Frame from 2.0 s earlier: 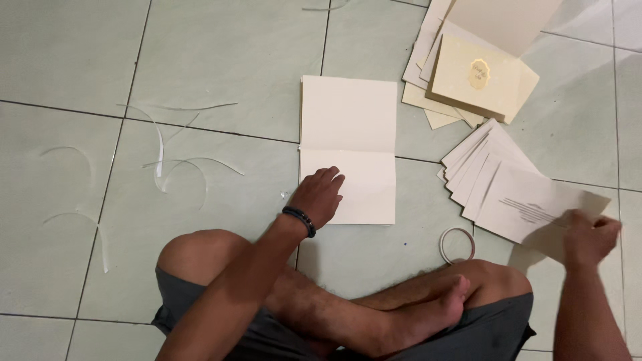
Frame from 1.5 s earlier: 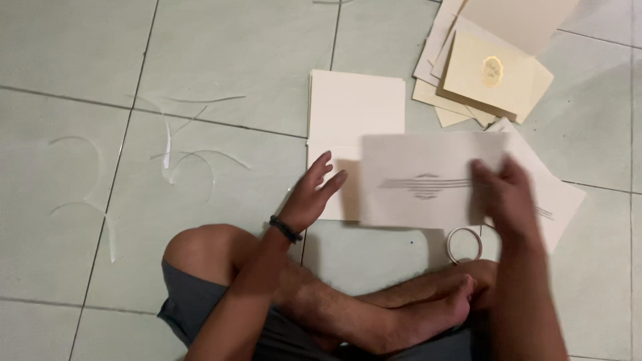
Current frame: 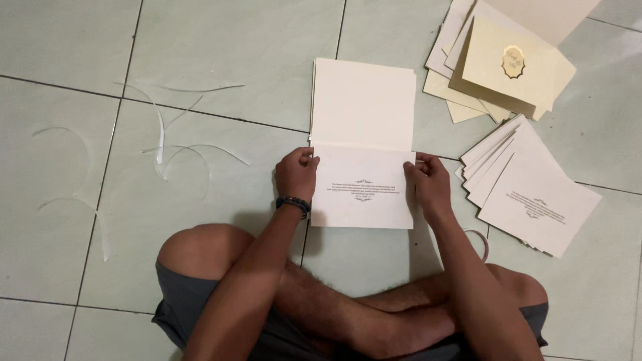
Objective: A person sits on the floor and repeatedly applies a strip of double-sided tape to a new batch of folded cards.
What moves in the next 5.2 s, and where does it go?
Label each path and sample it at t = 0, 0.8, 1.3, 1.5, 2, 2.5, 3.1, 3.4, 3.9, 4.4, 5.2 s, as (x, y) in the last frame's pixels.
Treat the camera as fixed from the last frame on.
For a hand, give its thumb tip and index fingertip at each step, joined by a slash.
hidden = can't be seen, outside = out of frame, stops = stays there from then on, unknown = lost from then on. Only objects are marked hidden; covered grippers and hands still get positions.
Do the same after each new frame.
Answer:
right hand: (408, 172)/(413, 163) (409, 165)/(414, 163) (408, 160)/(411, 160) stops

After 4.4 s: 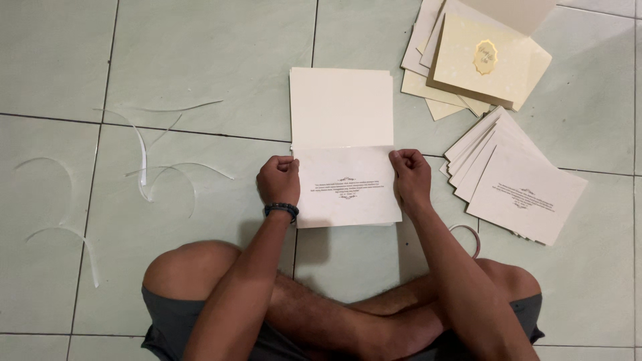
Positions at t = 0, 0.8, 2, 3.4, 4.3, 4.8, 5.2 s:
left hand: (294, 169)/(293, 166) (293, 168)/(292, 165) (294, 168)/(293, 165) (295, 169)/(294, 166) (294, 168)/(294, 166) (301, 170)/(300, 151) (340, 189)/(333, 158)
right hand: (392, 158)/(393, 159) (392, 157)/(392, 161) (394, 158)/(394, 161) (388, 160)/(398, 153) (367, 176)/(367, 156) (377, 172)/(378, 154) (376, 136)/(380, 110)

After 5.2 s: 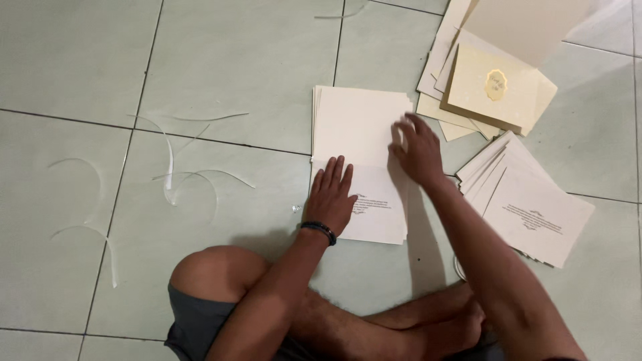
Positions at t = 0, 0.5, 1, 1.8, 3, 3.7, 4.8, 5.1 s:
cream folded card with gold emblem: (361, 162) (360, 163) (362, 164) (361, 203) stops
left hand: (358, 202)/(352, 172) (357, 202)/(352, 172) (357, 201)/(351, 178) (360, 231)/(356, 224) (369, 226)/(369, 217) (365, 227)/(364, 223) (372, 237)/(360, 228) (377, 246)/(363, 234)
right hand: (394, 154)/(398, 129) (386, 143)/(396, 102) (402, 148)/(389, 133) (353, 212)/(351, 180) (359, 199)/(366, 178) (316, 195)/(322, 170) (319, 194)/(319, 172) (367, 202)/(373, 178)

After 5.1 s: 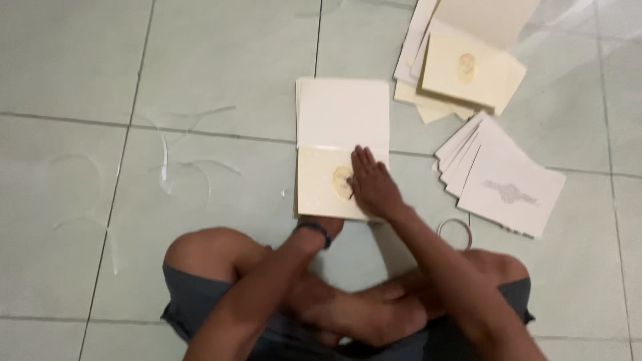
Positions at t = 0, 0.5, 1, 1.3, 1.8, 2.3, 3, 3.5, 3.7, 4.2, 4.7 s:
cream folded card with gold emblem: (344, 183) (344, 183) (342, 186) (344, 185) (352, 139) (342, 163) (341, 162) (342, 161) (345, 165) (347, 159) (336, 156)
left hand: (359, 221)/(346, 213) (347, 181)/(338, 150) (327, 182)/(321, 159) (320, 168)/(322, 151) (335, 165)/(334, 164) (328, 222)/(330, 201) (314, 236)/(320, 203) (303, 216)/(293, 210) (323, 202)/(325, 180) (329, 190)/(334, 187) (321, 179)/(326, 178)
right hand: (350, 183)/(355, 161) (348, 189)/(355, 161) (365, 186)/(377, 164) (367, 176)/(364, 155) (392, 162)/(388, 161) (352, 230)/(337, 208) (390, 220)/(372, 199) (380, 206)/(379, 196) (365, 206)/(366, 184) (346, 191)/(342, 186) (394, 174)/(392, 172)

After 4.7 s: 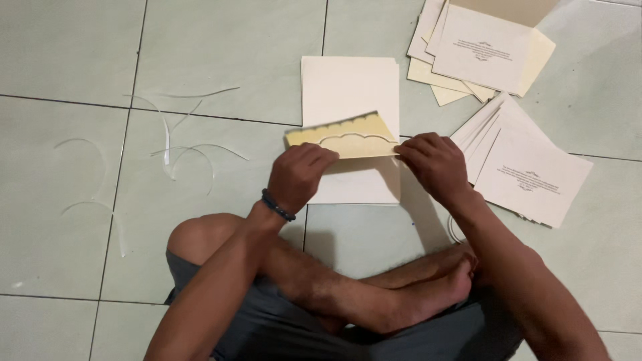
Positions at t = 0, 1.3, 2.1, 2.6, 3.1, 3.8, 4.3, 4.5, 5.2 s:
cream folded card with gold emblem: (343, 138) (350, 121) (355, 128) (349, 135) (422, 88) (479, 50) stops
cream card with blank taped inside: (351, 108) (351, 108) (351, 108) (351, 108) (351, 108) (351, 108) (346, 125) (344, 126) (344, 131)
left hand: (327, 163)/(333, 162) (305, 141)/(306, 127) (316, 144)/(312, 130) (301, 129)/(304, 134) (285, 130)/(287, 121) (315, 177)/(300, 161) (316, 155)/(306, 142) (314, 153)/(306, 136) (303, 143)/(304, 142)
right hand: (404, 159)/(402, 156) (400, 160)/(395, 159) (405, 158)/(402, 154) (402, 160)/(400, 152) (470, 131)/(471, 128) (403, 151)/(408, 132) (383, 161)/(402, 135) (382, 163)/(401, 137) (375, 164)/(372, 136)

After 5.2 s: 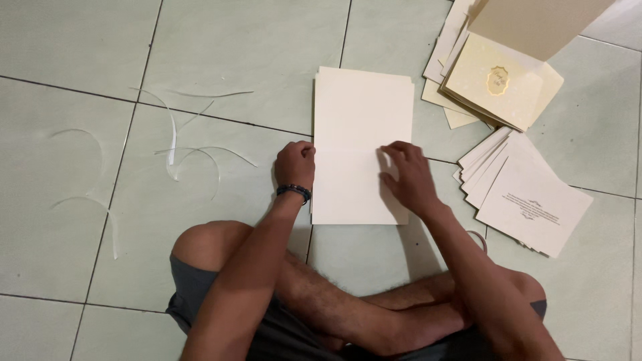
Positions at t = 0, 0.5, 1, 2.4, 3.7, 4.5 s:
left hand: (313, 153)/(314, 152) (312, 159)/(311, 157) (313, 160)/(312, 157) (310, 155)/(311, 158) (279, 143)/(270, 119) (313, 162)/(314, 158)
right hand: (385, 181)/(384, 153) (361, 181)/(361, 157) (351, 172)/(343, 149) (321, 158)/(342, 148) (330, 155)/(341, 145) (335, 156)/(340, 144)

